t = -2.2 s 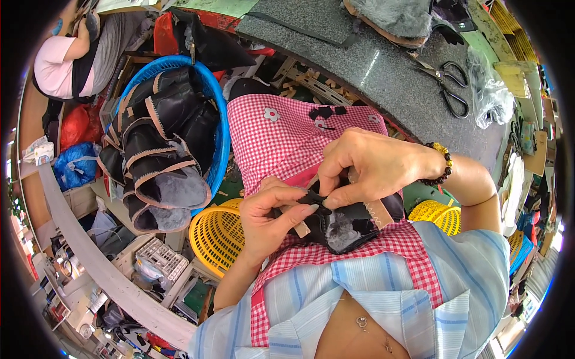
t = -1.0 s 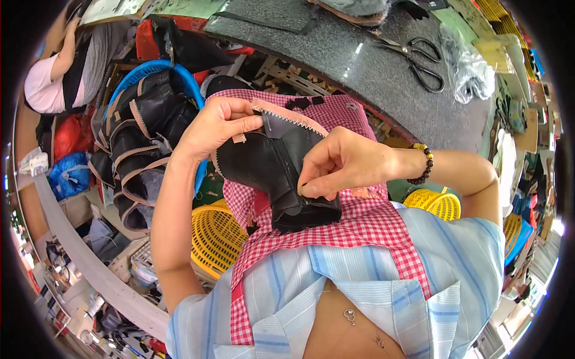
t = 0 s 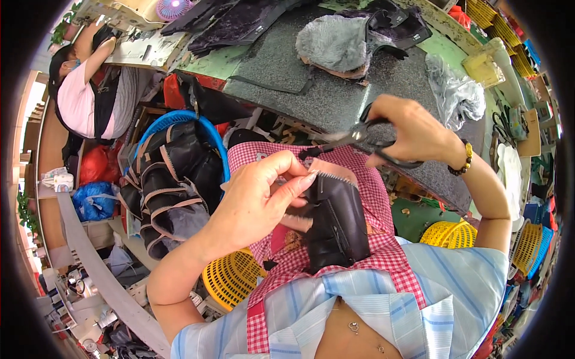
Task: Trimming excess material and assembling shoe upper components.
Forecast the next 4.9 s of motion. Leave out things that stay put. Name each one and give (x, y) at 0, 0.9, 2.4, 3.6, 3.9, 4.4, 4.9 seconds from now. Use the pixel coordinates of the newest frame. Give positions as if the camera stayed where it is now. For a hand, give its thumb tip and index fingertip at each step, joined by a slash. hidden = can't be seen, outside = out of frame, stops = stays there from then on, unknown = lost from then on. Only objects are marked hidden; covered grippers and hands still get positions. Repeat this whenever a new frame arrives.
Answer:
black fur-lined boot upper: (331, 215) (320, 224) (297, 223) (181, 212) (179, 203) (184, 208) (191, 214)
black fur-lined boot upper: (346, 43) (346, 43) (346, 43) (346, 43) (348, 39) (214, 150) (303, 210)
black-handled scissors: (367, 141) (351, 183) (338, 177) (391, 93) stops
left hand: (310, 182)/(305, 182) (304, 184)/(299, 184) (269, 169)/(278, 177) (192, 203)/(187, 206) (209, 192)/(211, 192) (193, 199)/(146, 202) (277, 208)/(280, 197)
right hand: (377, 154)/(385, 121) (364, 192)/(370, 165) (356, 183)/(367, 161) (413, 92)/(409, 74) (386, 16)/(378, 1) (293, 95)/(286, 80) (348, 228)/(354, 213)

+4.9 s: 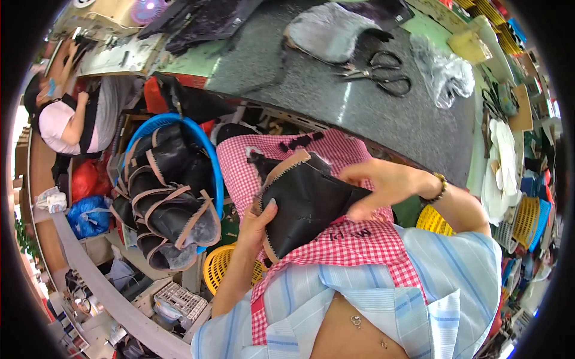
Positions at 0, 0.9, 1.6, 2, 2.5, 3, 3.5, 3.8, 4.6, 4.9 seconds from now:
black fur-lined boot upper: (301, 202) (301, 199) (302, 206) (307, 204) (314, 208) (316, 203) (315, 203) (313, 204) (312, 208) (317, 209)
small black zipper slider: hidden hidden hidden (452, 90) (469, 95) (332, 168) (329, 181) (307, 189) hidden hidden
left hand: (275, 202)/(276, 190) (300, 207)/(291, 207) (310, 180)/(308, 178) (323, 187)/(322, 180) (325, 186)/(324, 180) (325, 187)/(327, 187) (322, 187)/(324, 183) (300, 188)/(307, 185) (306, 196)/(308, 195) (313, 200)/(313, 196)
right hand: (350, 217)/(354, 201) (324, 209)/(324, 189) (395, 122)/(397, 116) (451, 99)/(454, 96) (464, 95)/(466, 88) (338, 167)/(329, 165) (337, 184)/(332, 174) (323, 173)/(324, 179) (256, 145)/(257, 159) (269, 188)/(267, 175)

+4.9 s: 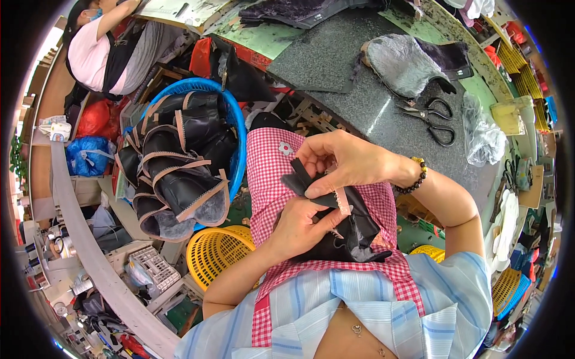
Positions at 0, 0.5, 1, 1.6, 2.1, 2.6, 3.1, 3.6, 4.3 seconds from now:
black fur-lined boot upper: (340, 223) (341, 227) (344, 228) (342, 226) (342, 226) (339, 225) (341, 226) (333, 215) (331, 213)
left hand: (345, 214)/(344, 210) (307, 194)/(302, 195) (302, 205)/(301, 201) (298, 205)/(298, 202) (301, 207)/(299, 203) (302, 210)/(299, 203) (305, 204)/(302, 205) (304, 174)/(306, 179) (320, 182)/(324, 180)
right hand: (311, 191)/(309, 177) (345, 215)/(345, 211) (326, 218)/(326, 215) (327, 214)/(329, 210) (327, 213)/(329, 208) (325, 213)/(326, 206) (325, 213)/(317, 195) (331, 192)/(331, 183) (358, 232)/(361, 223)

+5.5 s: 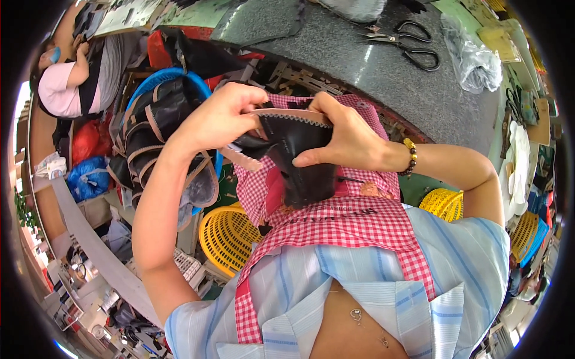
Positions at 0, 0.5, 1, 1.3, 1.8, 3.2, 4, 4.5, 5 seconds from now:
black fur-lined boot upper: (295, 153) (316, 145) (316, 155) (311, 160) (311, 161) (144, 129) (126, 186) stops
black fur-lined boot upper: (355, 9) (355, 9) (355, 9) (355, 9) (355, 9) (355, 9) (355, 9) outside (179, 106)
black-handled scissors: (405, 43) (400, 41) (388, 78) (386, 137) (386, 136) (395, 51) stops
left hand: (263, 123)/(264, 120) (297, 117)/(298, 107) (300, 125)/(300, 118) (301, 126)/(300, 120) (309, 129)/(308, 124) (135, 136)/(139, 145) (161, 103)/(146, 91) (274, 51)/(263, 41) (174, 155)/(145, 146)
right hand: (301, 162)/(313, 116) (424, 49)/(411, 27) (387, 97)/(400, 66) (392, 170)/(409, 125) (389, 172)/(410, 128) (415, 54)/(412, 30) outside outside (279, 100)/(244, 85)

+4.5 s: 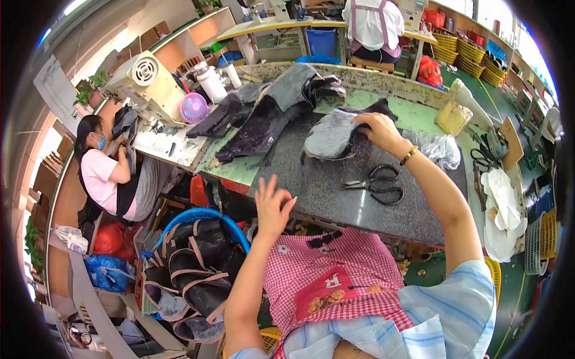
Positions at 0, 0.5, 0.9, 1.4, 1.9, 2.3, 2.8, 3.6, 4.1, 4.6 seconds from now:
black fur-lined boot upper: (343, 130) (258, 244) (330, 283) (326, 291) (331, 286) (328, 281) (340, 282) (343, 282) (340, 283) (336, 285)
small black zipper slider: hidden hidden hidden hidden hidden hidden hidden (427, 168) (358, 253) (340, 272)
left hand: (296, 205)/(287, 198) (243, 273)/(225, 264) (305, 281)/(308, 277) (320, 282)/(308, 268) (326, 283)/(313, 279) (327, 282)/(324, 282) (340, 277)/(339, 271) (341, 277)/(339, 272) (337, 282)/(335, 281) (341, 284)/(339, 282)
right hand: (363, 132)/(356, 122) (305, 242)/(285, 234) (355, 293)/(358, 284) (342, 292)/(344, 283) (337, 284)/(341, 274) (336, 284)/(341, 279) (424, 157)/(426, 148) (427, 174)/(427, 165) (363, 246)/(351, 248) (345, 271)/(340, 267)

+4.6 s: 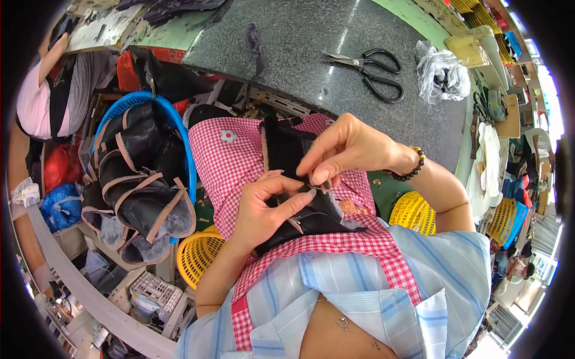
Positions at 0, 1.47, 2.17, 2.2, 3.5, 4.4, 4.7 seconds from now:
black fur-lined boot upper: (301, 197) (296, 195) (283, 198) (285, 198) (296, 213) (290, 218) (288, 218)
small black zipper slider: (312, 184) (285, 185) hidden hidden hidden hidden hidden
left hand: (310, 199)/(306, 195) (275, 182)/(283, 185) (280, 183)/(282, 187) (280, 184)/(282, 188) (240, 197)/(238, 197) (255, 212)/(247, 204) (251, 208)/(247, 202)
right hand: (320, 184)/(311, 175) (314, 168)/(321, 167) (235, 129)/(225, 127) (233, 130)/(223, 129) (279, 201)/(278, 199) (273, 205)/(278, 197) (269, 205)/(274, 197)

